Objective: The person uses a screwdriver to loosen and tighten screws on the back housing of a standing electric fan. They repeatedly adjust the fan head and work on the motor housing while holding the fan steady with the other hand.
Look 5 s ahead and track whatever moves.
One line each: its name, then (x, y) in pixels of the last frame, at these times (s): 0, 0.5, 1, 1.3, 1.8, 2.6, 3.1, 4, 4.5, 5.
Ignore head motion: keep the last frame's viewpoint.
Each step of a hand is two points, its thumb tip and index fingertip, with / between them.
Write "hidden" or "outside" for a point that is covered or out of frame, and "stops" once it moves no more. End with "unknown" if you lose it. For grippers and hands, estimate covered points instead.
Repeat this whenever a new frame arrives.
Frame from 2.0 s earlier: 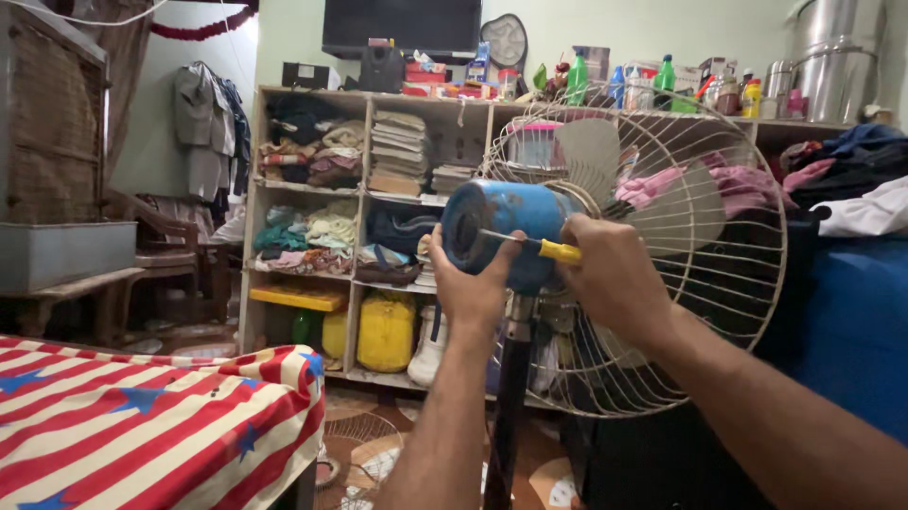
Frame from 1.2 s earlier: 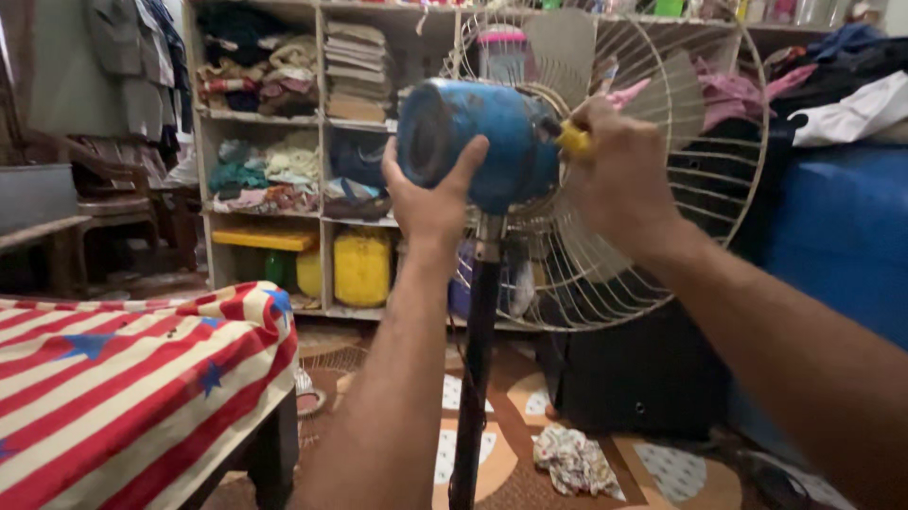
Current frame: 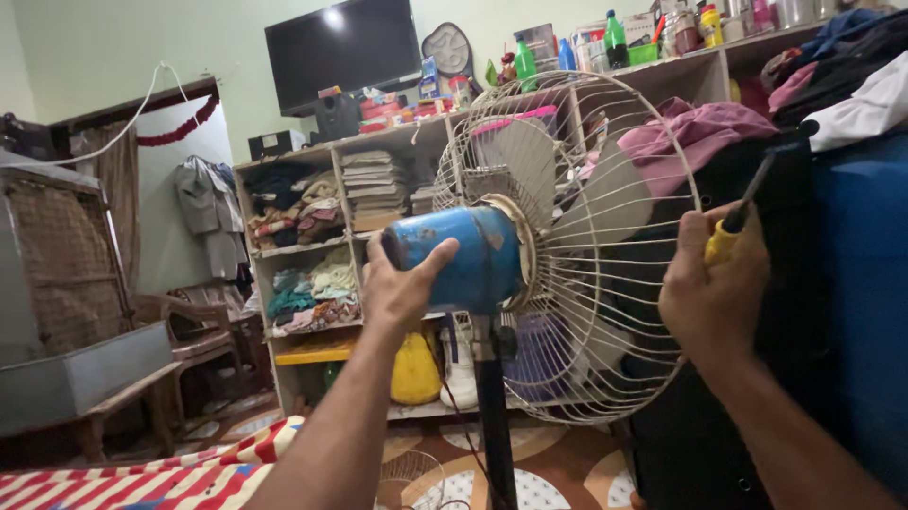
yellow-handled screwdriver: (729, 231) (740, 226) (732, 235) (737, 235) (737, 242) (727, 240) (705, 240) (690, 249) (674, 249) (670, 250)
standing fan with wire cage: (528, 255) (523, 267) (516, 274) (520, 273) (519, 275) (528, 266) (532, 260) (488, 270) stops
blue motor cover: (437, 261) (435, 273) (417, 285) (420, 285) (425, 289) (438, 270) (432, 265) (401, 286) (415, 282) (415, 280)
left hand: (454, 253)/(371, 236) (428, 250)/(379, 242) (450, 219)/(434, 215) (485, 227)/(454, 219) (494, 224)/(442, 218) (385, 185)/(320, 167) (300, 228)/(290, 214) (448, 282)/(405, 241) (405, 336)/(396, 236) (401, 335)/(396, 238)
right hand: (691, 221)/(696, 231) (695, 217)/(698, 235) (686, 223)/(681, 236) (690, 223)/(687, 237) (687, 224)/(685, 237) (693, 227)/(680, 242) (680, 219)/(679, 240) (651, 234)/(648, 244) (645, 227)/(644, 244) (642, 230)/(640, 245)

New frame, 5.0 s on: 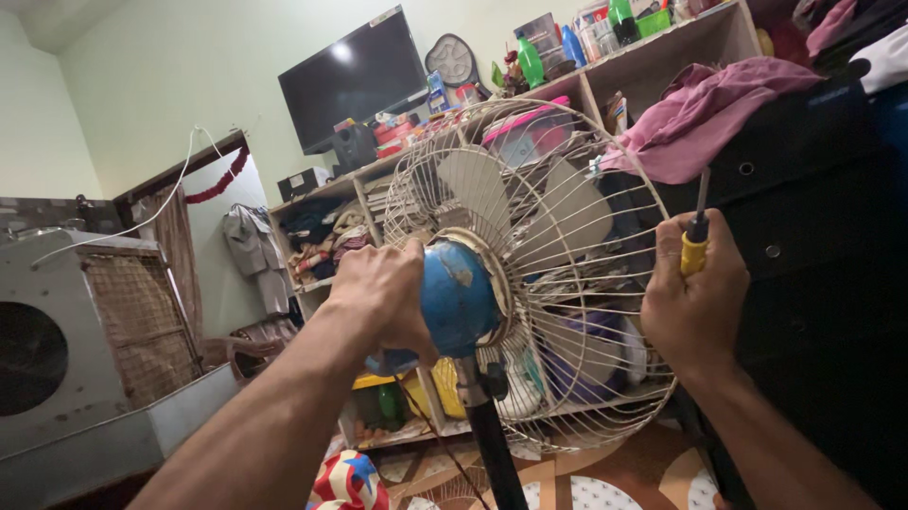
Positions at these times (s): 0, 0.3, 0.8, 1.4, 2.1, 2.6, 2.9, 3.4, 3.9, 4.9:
yellow-handled screwdriver: (697, 241) (696, 242) (687, 244) (690, 242) (699, 233) (716, 256) (601, 290) (543, 339) (546, 339) (511, 217)
blue motor cover: (433, 305) (412, 307) (416, 306) (417, 302) (410, 307) (403, 307) (401, 314) (401, 314) (401, 314) (411, 307)
left hand: (422, 365)/(406, 266) (420, 346)/(382, 273) (410, 345)/(383, 283) (424, 315)/(359, 269) (422, 314)/(353, 272) (424, 351)/(346, 301) (426, 357)/(362, 320) (485, 377)/(491, 364) (469, 371)/(471, 365) (449, 323)/(322, 249)
right hand: (662, 223)/(662, 239) (662, 223)/(664, 241) (657, 224)/(665, 236) (658, 222)/(664, 240) (671, 224)/(677, 236) (681, 227)/(684, 236) (552, 293)/(553, 326) (498, 350)/(497, 387) (500, 364)/(492, 377) (496, 211)/(506, 214)

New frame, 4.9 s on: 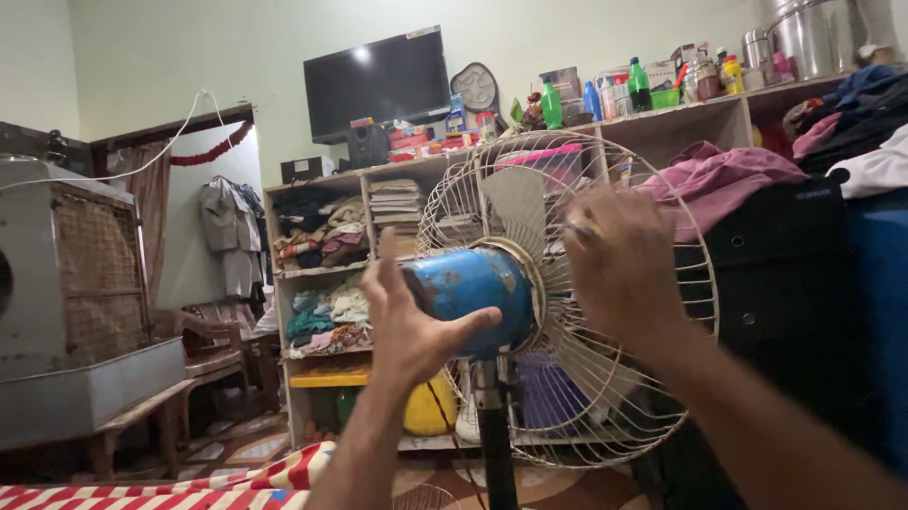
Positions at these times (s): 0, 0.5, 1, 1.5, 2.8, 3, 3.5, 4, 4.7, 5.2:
yellow-handled screwdriver: (582, 234) (514, 222) (514, 226) (511, 223) (494, 223) (494, 223) (499, 221) (499, 334) (509, 338) (511, 335)
blue motor cover: (461, 300) (461, 301) (465, 300) (388, 309) (449, 303) (450, 303) (448, 300) (448, 293) (431, 305) (446, 301)
left hand: (495, 322)/(387, 229) (473, 340)/(420, 258) (465, 343)/(421, 258) (398, 350)/(360, 261) (461, 338)/(407, 252) (463, 333)/(409, 255) (462, 331)/(407, 257) (458, 338)/(406, 258) (449, 338)/(401, 261) (469, 333)/(403, 256)
right hand: (572, 226)/(575, 230) (543, 200)/(539, 175) (542, 198)/(541, 175) (540, 205)/(537, 175) (529, 200)/(530, 179) (530, 202)/(529, 178) (523, 210)/(523, 188) (520, 312)/(516, 299) (520, 333)/(522, 315) (521, 328)/(518, 310)

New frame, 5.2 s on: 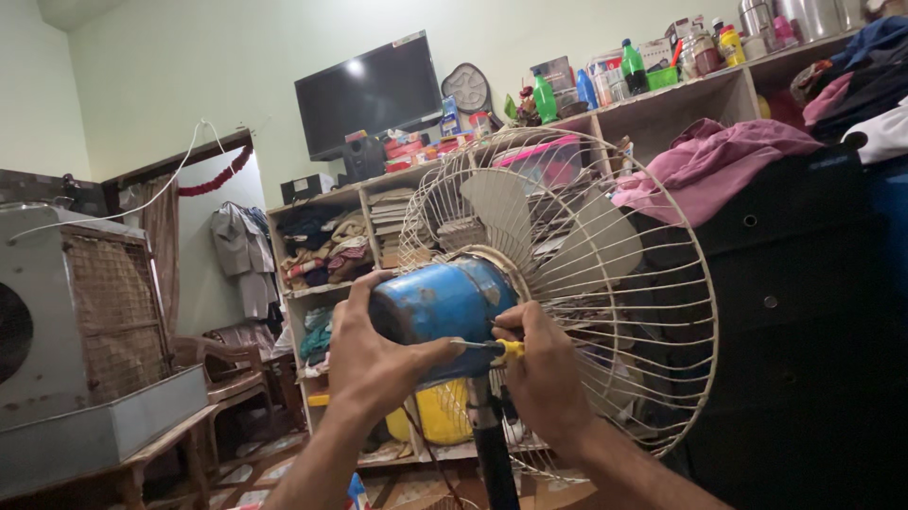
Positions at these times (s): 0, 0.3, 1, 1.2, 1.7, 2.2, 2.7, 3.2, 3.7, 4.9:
yellow-handled screwdriver: (502, 347) (492, 347) (472, 353) (475, 355) (471, 337) (469, 310) (457, 314) (453, 328) (458, 319) (458, 312)
standing fan with wire cage: (525, 300) (522, 300) (523, 295) (520, 297) (502, 301) (484, 305) (478, 307) stops
blue motor cover: (430, 317) (425, 316) (427, 311) (425, 312) (416, 327) (396, 334) stops
left hand: (455, 350)/(382, 274) (453, 348)/(383, 271) (454, 348)/(380, 276) (455, 346)/(370, 279) (431, 356)/(345, 310) (412, 357)/(341, 337) (395, 364)/(344, 344) (389, 365)/(340, 343) stops
right hand: (512, 338)/(507, 320) (514, 340)/(504, 317) (501, 328)/(501, 321) (496, 325)/(502, 321) (473, 321)/(483, 319) (452, 313)/(475, 316) (456, 312)/(466, 314) (457, 329)/(462, 322) (452, 321)/(469, 323) (458, 318)/(473, 335)

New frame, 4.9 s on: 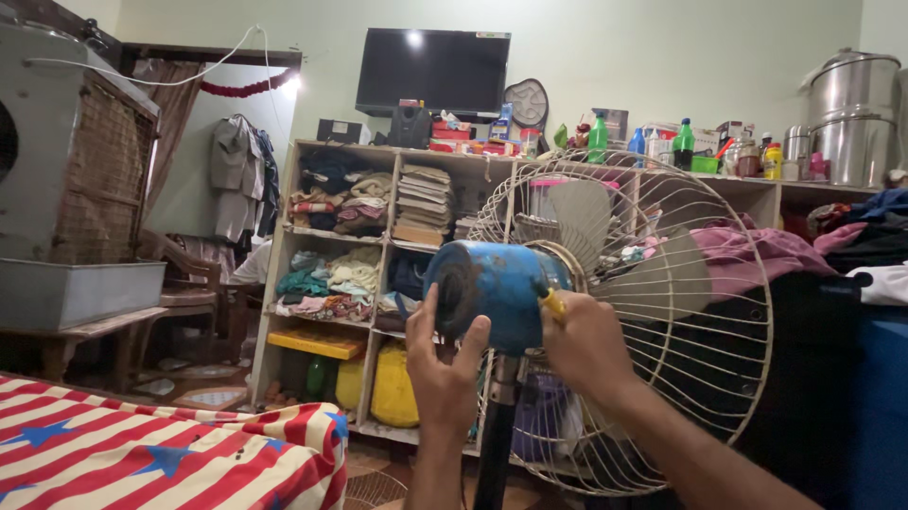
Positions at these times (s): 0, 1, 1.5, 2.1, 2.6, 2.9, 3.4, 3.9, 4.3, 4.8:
yellow-handled screwdriver: (546, 296) (564, 286) (594, 285) (543, 294) (558, 301) (546, 304) (556, 292) (559, 291) (606, 299) (621, 294)
standing fan with wire cage: (576, 296) (582, 298) (594, 298) (580, 298) (590, 298) (583, 296) (579, 298) (581, 297) (591, 298) (610, 311)
blue motor cover: (480, 295) (482, 295) (497, 290) (481, 291) stops
left hand: (484, 318)/(437, 284) (485, 317)/(438, 285) (521, 326)/(451, 285) (515, 325)/(434, 287) (519, 327)/(444, 290) (505, 321)/(409, 307) (512, 373)/(489, 381) (520, 390)/(503, 400) (540, 393)/(515, 405) (559, 421)/(511, 396)
right hand: (547, 301)/(551, 321) (544, 281)/(548, 320) (556, 292)/(566, 308) (541, 295)/(544, 307) (557, 304)/(567, 299) (549, 292)/(558, 302) (541, 286)/(560, 308) (548, 287)/(559, 304) (581, 286)/(583, 303) (600, 288)/(596, 311)

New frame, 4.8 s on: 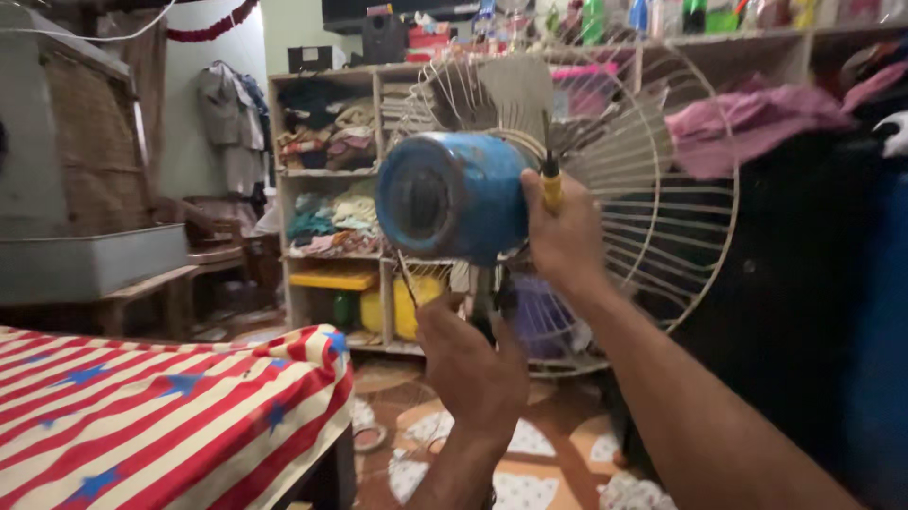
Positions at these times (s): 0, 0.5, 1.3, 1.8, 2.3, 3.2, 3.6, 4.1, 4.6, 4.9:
yellow-handled screwdriver: (552, 177) (540, 186) (554, 159) (537, 169) (526, 170) (530, 187) stops
standing fan with wire cage: (539, 195) (545, 193) (536, 180) (513, 183) (507, 178) (520, 191) (520, 189) (523, 181) (526, 184) (516, 187)
blue motor cover: (445, 197) (449, 196) (492, 200) (488, 210) (485, 204) (476, 220) (487, 222) (474, 218) (469, 222) (484, 219)
left hand: (496, 308)/(448, 292) (490, 105)/(438, 87) (500, 129)/(472, 109) (485, 136)/(456, 112) (476, 135)/(444, 114) (493, 149)/(463, 133) (495, 150)/(465, 135) (495, 147)/(465, 134) (500, 149)/(468, 137) (493, 145)/(464, 134)
right hand: (526, 173)/(532, 199) (524, 179)/(524, 186) (525, 169)/(524, 192) (513, 174)/(511, 202) (504, 172)/(502, 204) (514, 192)/(515, 218) (517, 186)/(515, 216) (516, 179)/(514, 207) (521, 178)/(518, 204) (515, 186)/(518, 211)

